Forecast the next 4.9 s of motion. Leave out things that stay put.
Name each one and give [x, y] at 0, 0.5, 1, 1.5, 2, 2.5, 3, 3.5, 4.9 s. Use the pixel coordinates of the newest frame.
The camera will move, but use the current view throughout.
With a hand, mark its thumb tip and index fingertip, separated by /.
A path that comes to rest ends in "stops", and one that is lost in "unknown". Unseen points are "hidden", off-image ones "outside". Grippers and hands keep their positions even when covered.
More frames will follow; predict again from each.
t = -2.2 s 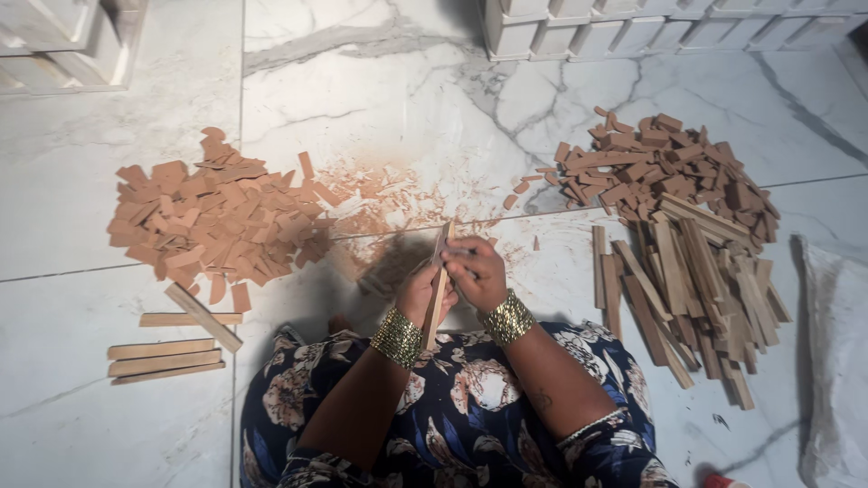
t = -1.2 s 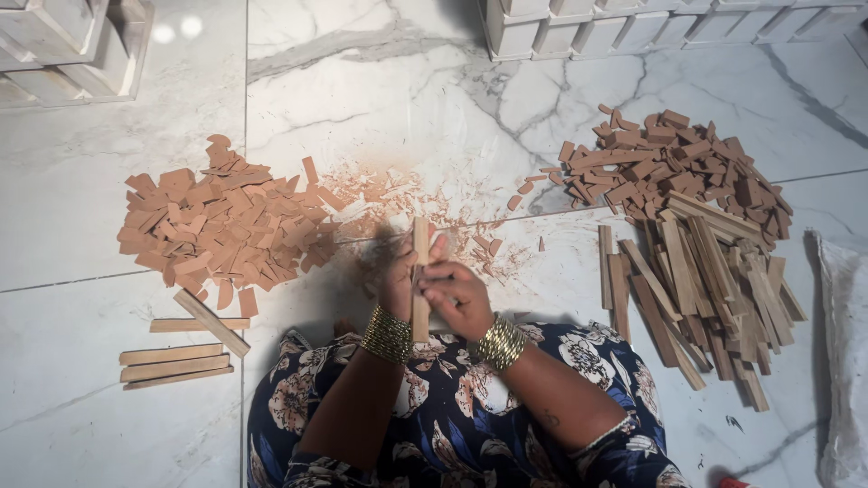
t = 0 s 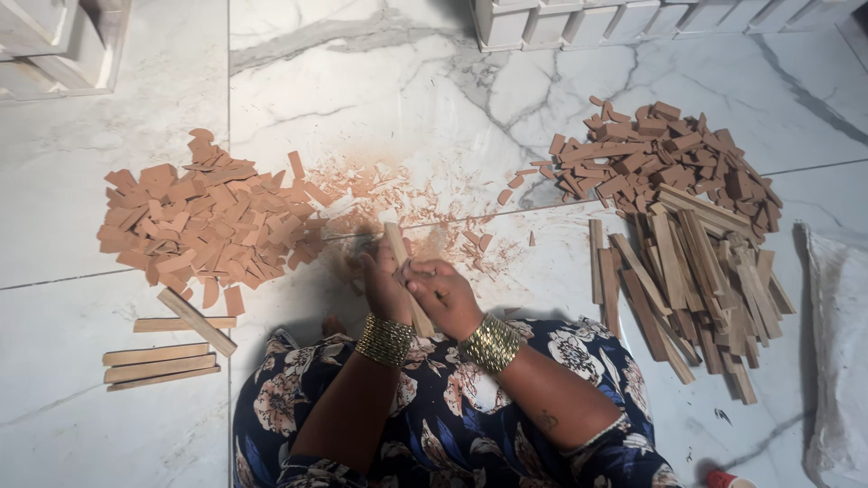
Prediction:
light wooden strip: [408, 279] [404, 263] [410, 271] [385, 259] [389, 273] [391, 280] [390, 280] [393, 284] [391, 245]
small piece of sandpaper: [404, 274] [403, 267] [412, 267] [411, 289] [405, 305] [391, 307] [390, 307] [395, 301] [401, 276]
left hand: [360, 255]/[392, 230] [362, 252]/[390, 224] [378, 247]/[390, 234] [356, 233]/[371, 218] [364, 227]/[394, 228] [372, 236]/[396, 229] [370, 238]/[394, 232] [377, 228]/[398, 230] [375, 237]/[388, 231]
right hand: [414, 281]/[407, 269] [412, 285]/[404, 273] [421, 281]/[412, 271] [421, 298]/[410, 289] [423, 310]/[413, 303] [421, 304]/[407, 297] [416, 309]/[402, 299] [422, 309]/[410, 303] [415, 299]/[403, 272]

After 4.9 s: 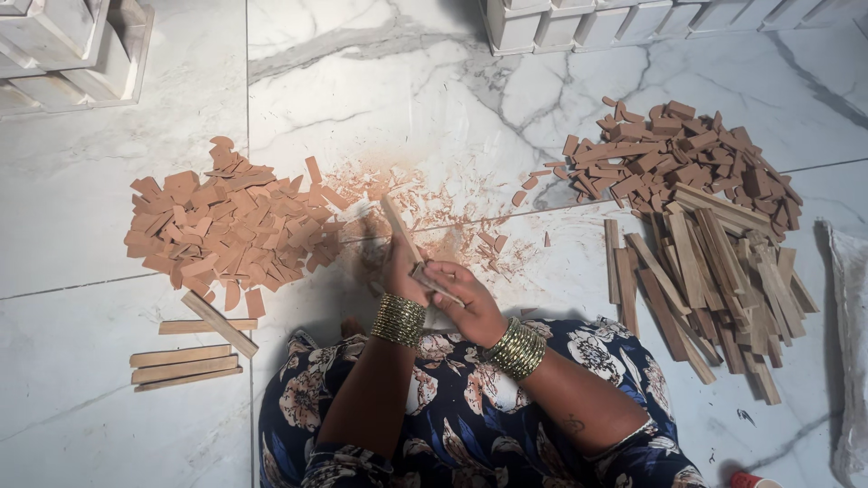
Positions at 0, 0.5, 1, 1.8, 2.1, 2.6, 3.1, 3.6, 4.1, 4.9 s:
light wooden strip: [410, 247] [439, 269] [466, 292] [412, 244] [456, 243] [436, 234] [460, 258] [466, 276] [467, 276] [402, 257]
small piece of sandpaper: [422, 275] [433, 262] [477, 216] [415, 275] [451, 243] [449, 244] [450, 245] [471, 222] [478, 225] [439, 252]
left hand: [394, 239]/[406, 233] [437, 257]/[446, 252] [466, 269]/[476, 283] [374, 249]/[407, 227] [423, 253]/[459, 240] [435, 255]/[447, 243] [435, 256]/[466, 255] [438, 260]/[471, 264] [437, 260]/[475, 265] [393, 245]/[408, 250]
right hand: [436, 298]/[424, 272] [450, 283]/[434, 259] [480, 239]/[472, 221] [447, 283]/[432, 264] [449, 278]/[443, 253] [455, 269]/[447, 249] [451, 273]/[446, 251] [468, 254]/[462, 234] [470, 252]/[468, 234] [445, 272]/[445, 236]

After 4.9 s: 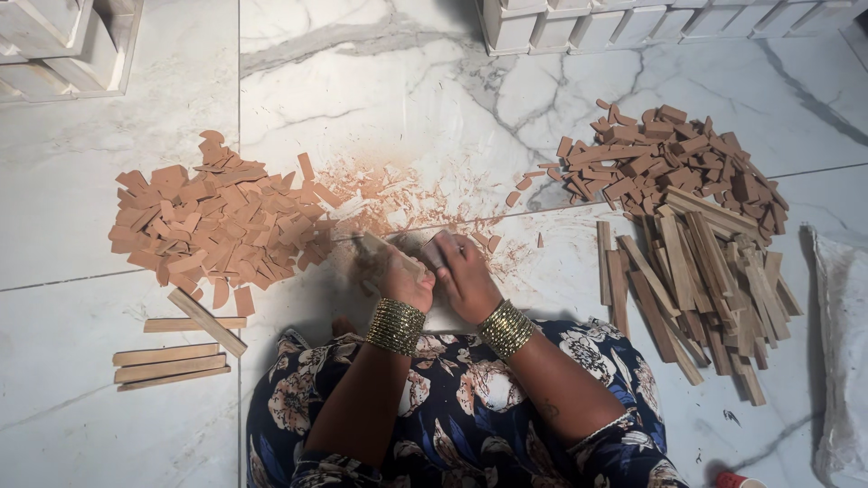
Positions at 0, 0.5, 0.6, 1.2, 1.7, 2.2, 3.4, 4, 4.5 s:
light wooden strip: [395, 256] [415, 260] [415, 262] [374, 249] [365, 255] [376, 264] [384, 268] [384, 262] [437, 307]
small piece of sandpaper: [433, 252] [430, 271] [432, 272] [417, 280] [421, 279] [442, 256] [427, 273] [443, 268] [445, 233]
left hand: [386, 244]/[401, 250] [414, 247]/[430, 252] [410, 252]/[429, 255] [382, 250]/[396, 263] [391, 258]/[395, 256] [392, 258]/[395, 257] [394, 264]/[402, 262] [404, 257]/[409, 260] [409, 284]/[457, 294]
right hand: [439, 272]/[439, 235] [434, 288]/[420, 264] [440, 282]/[425, 257] [428, 295]/[419, 269] [437, 283]/[429, 257] [447, 267]/[441, 243] [445, 275]/[435, 252] [455, 278]/[450, 256] [445, 254]/[440, 230]

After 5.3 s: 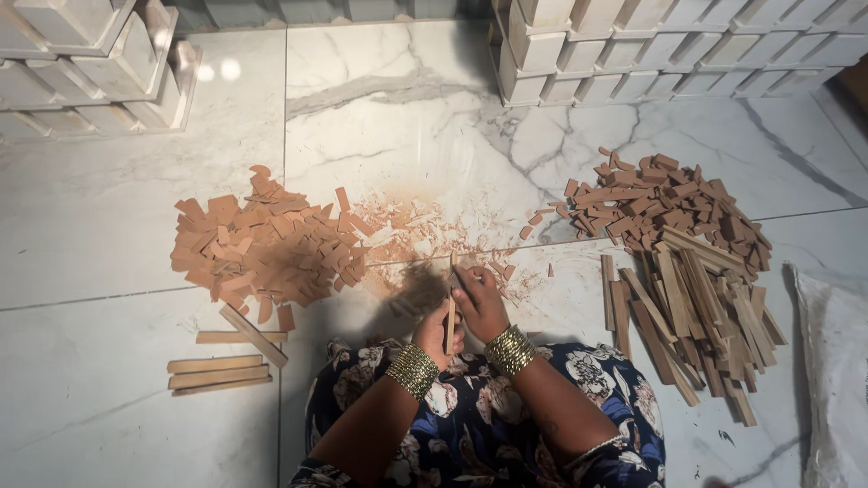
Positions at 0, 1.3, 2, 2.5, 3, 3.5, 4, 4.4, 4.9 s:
light wooden strip: [452, 305] [444, 304] [459, 307] [458, 309] [454, 308] [435, 297] [461, 309] [476, 318] [386, 286]
small piece of sandpaper: [456, 278] [448, 333] [457, 301] [460, 300] [465, 305] [440, 302] [469, 273] [486, 265] [430, 307]
left hand: [445, 299]/[453, 310] [438, 294]/[448, 294] [458, 303]/[466, 315] [446, 298]/[466, 314] [454, 301]/[469, 312] [409, 295]/[453, 294] [438, 303]/[476, 304] [472, 313]/[493, 318] [364, 299]/[388, 283]
right hand: [454, 300]/[456, 275] [459, 325]/[452, 316] [463, 313]/[459, 303] [469, 304]/[463, 294] [471, 313]/[467, 302] [449, 313]/[444, 306] [469, 294]/[466, 285] [487, 282]/[484, 272] [431, 304]/[429, 297]

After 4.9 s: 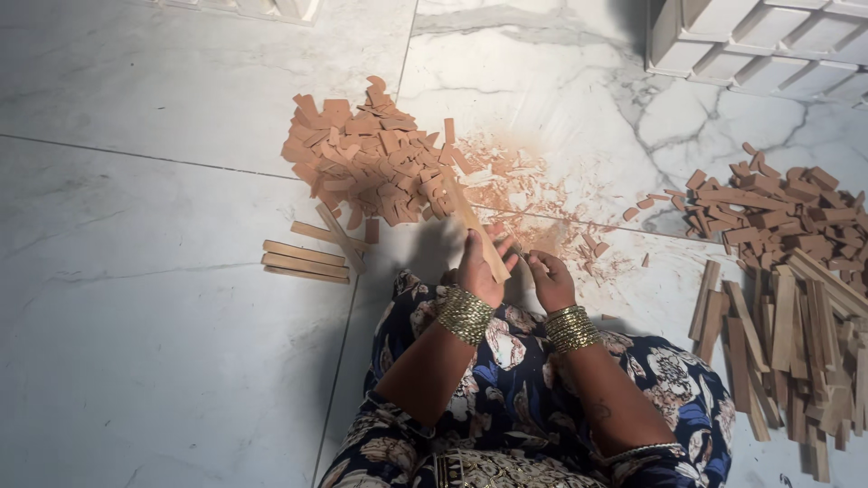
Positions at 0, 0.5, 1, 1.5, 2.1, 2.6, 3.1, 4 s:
light wooden strip: [476, 226] [316, 257] [317, 249] stops
brown wooden strip: [711, 327] [711, 327] [711, 327] [711, 327] [719, 323] [733, 322] [568, 249] [535, 256]
small piece of sandpaper: [525, 258] [466, 252] [400, 245] hidden hidden hidden [610, 283] [575, 275]
left hand: [470, 229]/[493, 221] [350, 250]/[351, 245] [360, 241]/[356, 226] [532, 253]/[535, 244] [733, 306]/[725, 305] [719, 315]/[719, 314] [585, 271]/[590, 267] [544, 245]/[553, 257]
right hand: [527, 255]/[525, 248] [366, 285]/[365, 263] [398, 264]/[403, 230] [715, 332]/[739, 312] [737, 341]/[766, 315] [748, 332]/[775, 313] [598, 283]/[604, 266] [584, 278]/[582, 262]

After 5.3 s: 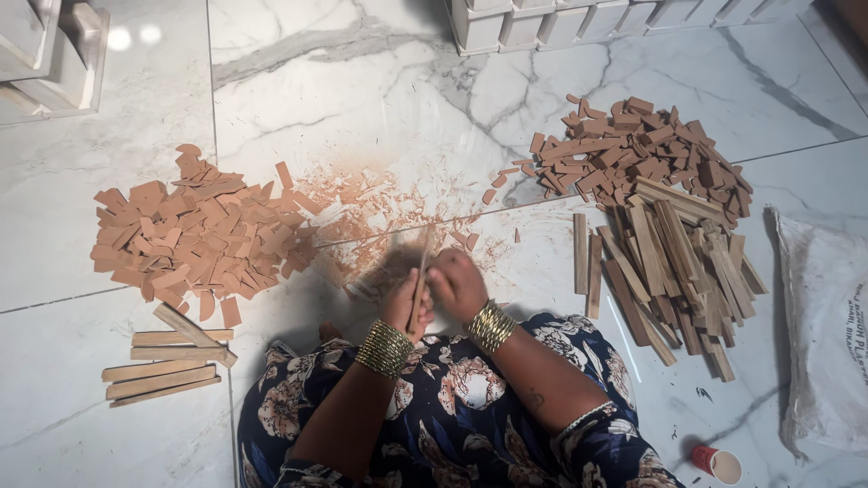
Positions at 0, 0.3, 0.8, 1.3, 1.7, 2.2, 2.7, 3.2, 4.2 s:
brown wooden strip: [422, 279] [425, 282] [428, 286] [435, 286] [419, 273] [408, 270] [408, 271] [419, 274] [409, 261]
small piece of sandpaper: hidden hidden hidden [444, 240] [408, 278] [408, 283] [405, 289] [412, 275] [414, 272]
left hand: [413, 270]/[428, 279] [419, 275]/[428, 283] [421, 275]/[432, 285] [428, 277]/[444, 280] [412, 271]/[428, 266] [392, 261]/[409, 269] [401, 260]/[416, 271] [405, 270]/[421, 266] [392, 267]/[423, 257]
right hand: [426, 279]/[424, 279] [430, 276]/[428, 269] [436, 267]/[433, 263] [442, 255]/[441, 252] [418, 290]/[418, 285] [419, 288]/[419, 284] [415, 300]/[415, 298] [421, 289]/[418, 284] [415, 292]/[414, 285]

